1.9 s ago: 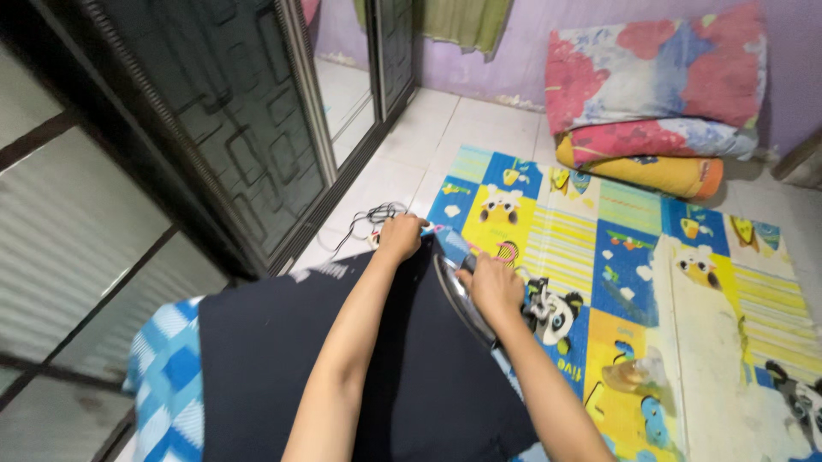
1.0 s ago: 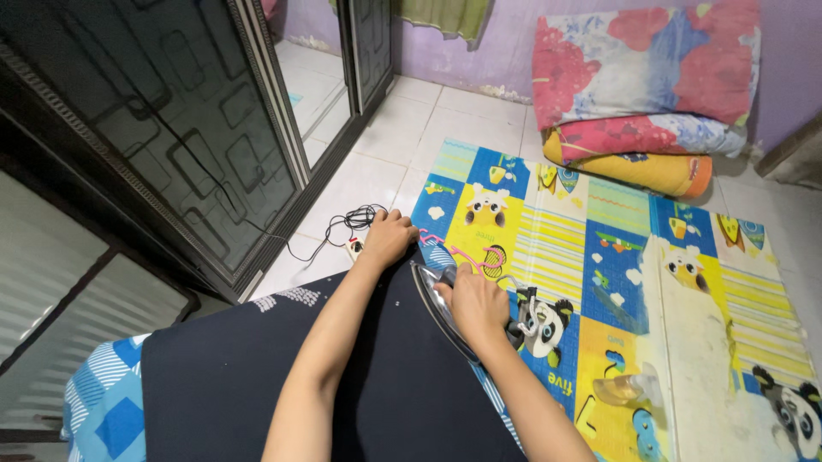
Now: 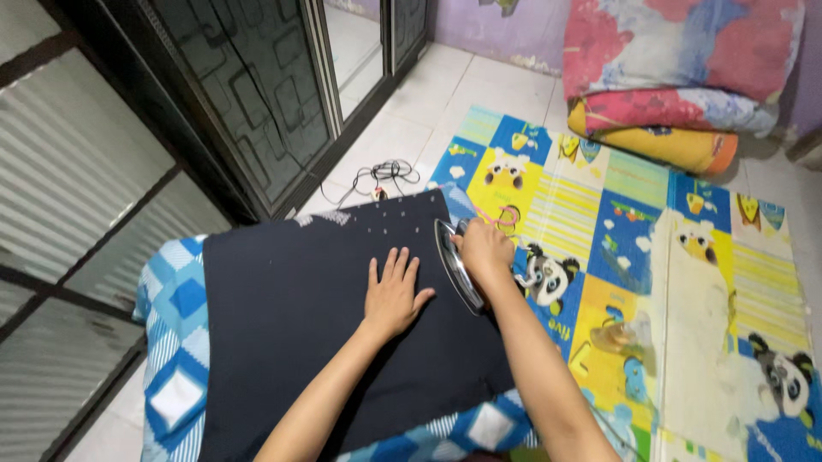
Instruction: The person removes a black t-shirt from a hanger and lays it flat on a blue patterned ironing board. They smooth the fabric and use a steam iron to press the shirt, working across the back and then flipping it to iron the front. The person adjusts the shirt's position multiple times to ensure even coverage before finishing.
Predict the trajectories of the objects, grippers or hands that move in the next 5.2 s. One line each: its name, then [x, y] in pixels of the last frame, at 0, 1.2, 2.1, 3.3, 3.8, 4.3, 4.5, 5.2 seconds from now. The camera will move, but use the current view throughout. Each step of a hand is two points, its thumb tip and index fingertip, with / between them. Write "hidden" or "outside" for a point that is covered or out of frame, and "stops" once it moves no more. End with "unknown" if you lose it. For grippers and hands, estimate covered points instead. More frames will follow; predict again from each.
steam iron: [462, 266] [456, 361] [388, 414] [283, 394] [269, 410] [248, 446] outside [345, 418]
left hand: [430, 288]/[413, 258] [222, 418]/[207, 433] [214, 416]/[210, 436] [229, 436]/[217, 450] outside outside outside [205, 425]/[186, 428]
right hand: [453, 239]/[476, 234] [446, 365]/[464, 337] [382, 440]/[389, 401] [255, 406]/[275, 373] [243, 426]/[259, 389] outside/[237, 425] outside/[255, 445] [327, 435]/[340, 395]

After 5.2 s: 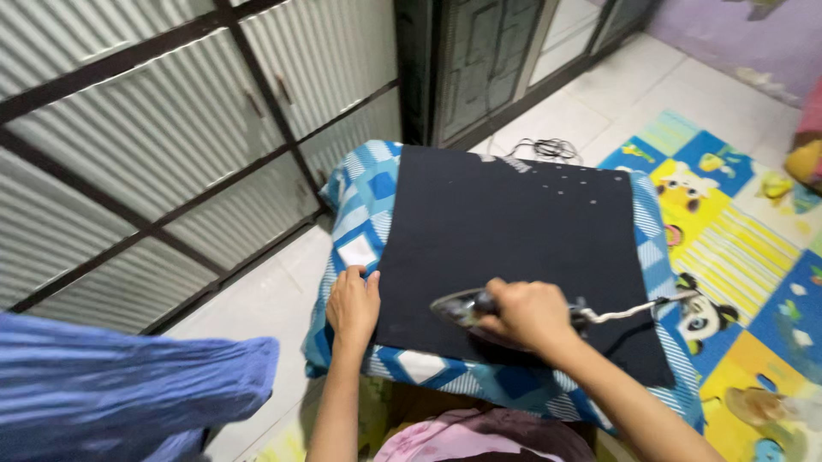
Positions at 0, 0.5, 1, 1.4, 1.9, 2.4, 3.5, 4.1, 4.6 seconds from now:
steam iron: [496, 316] [593, 284] [604, 264] [614, 213] [515, 200] [488, 230] [590, 302] [573, 342] [591, 331]
left hand: [376, 274]/[361, 270] [498, 292]/[474, 248] [498, 276]/[471, 235] [473, 252]/[448, 216] [414, 202]/[396, 199] [395, 205]/[390, 218] [397, 286]/[367, 282] [381, 277]/[360, 277] [499, 308]/[481, 268]
right hand: [477, 321]/[496, 297] [575, 267]/[607, 264] [584, 258]/[614, 246] [595, 191]/[627, 189] [491, 195]/[516, 180] [468, 233]/[491, 215] [573, 301]/[606, 288] [544, 357]/[567, 334] [567, 331]/[596, 316]

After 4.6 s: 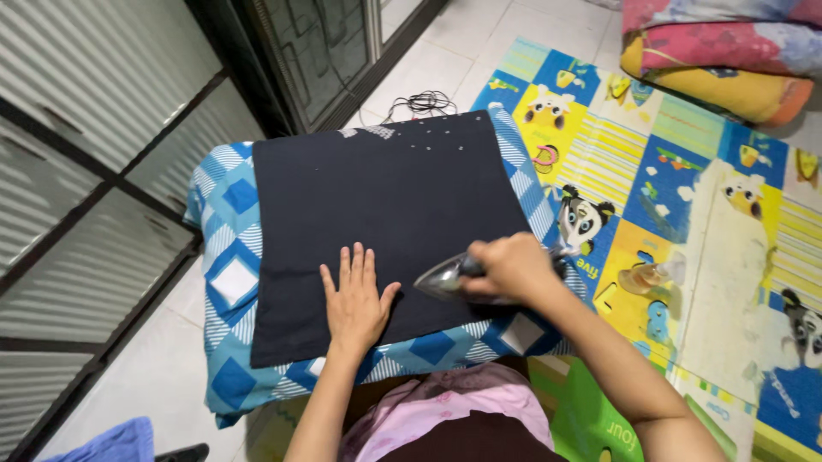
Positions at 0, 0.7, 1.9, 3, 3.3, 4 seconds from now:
steam iron: [478, 278] [502, 197] [609, 194] [608, 234] [619, 235] [619, 235]
black t-shirt: [385, 231] [385, 231] [385, 231] [385, 231] [385, 231] [386, 170]
left hand: [397, 283]/[368, 250] [457, 209]/[425, 176] [503, 202]/[476, 165] [465, 238]/[442, 197] [343, 226]/[303, 202] [231, 150]/[246, 149]
right hand: [463, 283]/[484, 259] [487, 179]/[515, 176] [614, 191]/[638, 189] [595, 243]/[601, 254] [537, 219]/[542, 224] [525, 118]/[519, 114]

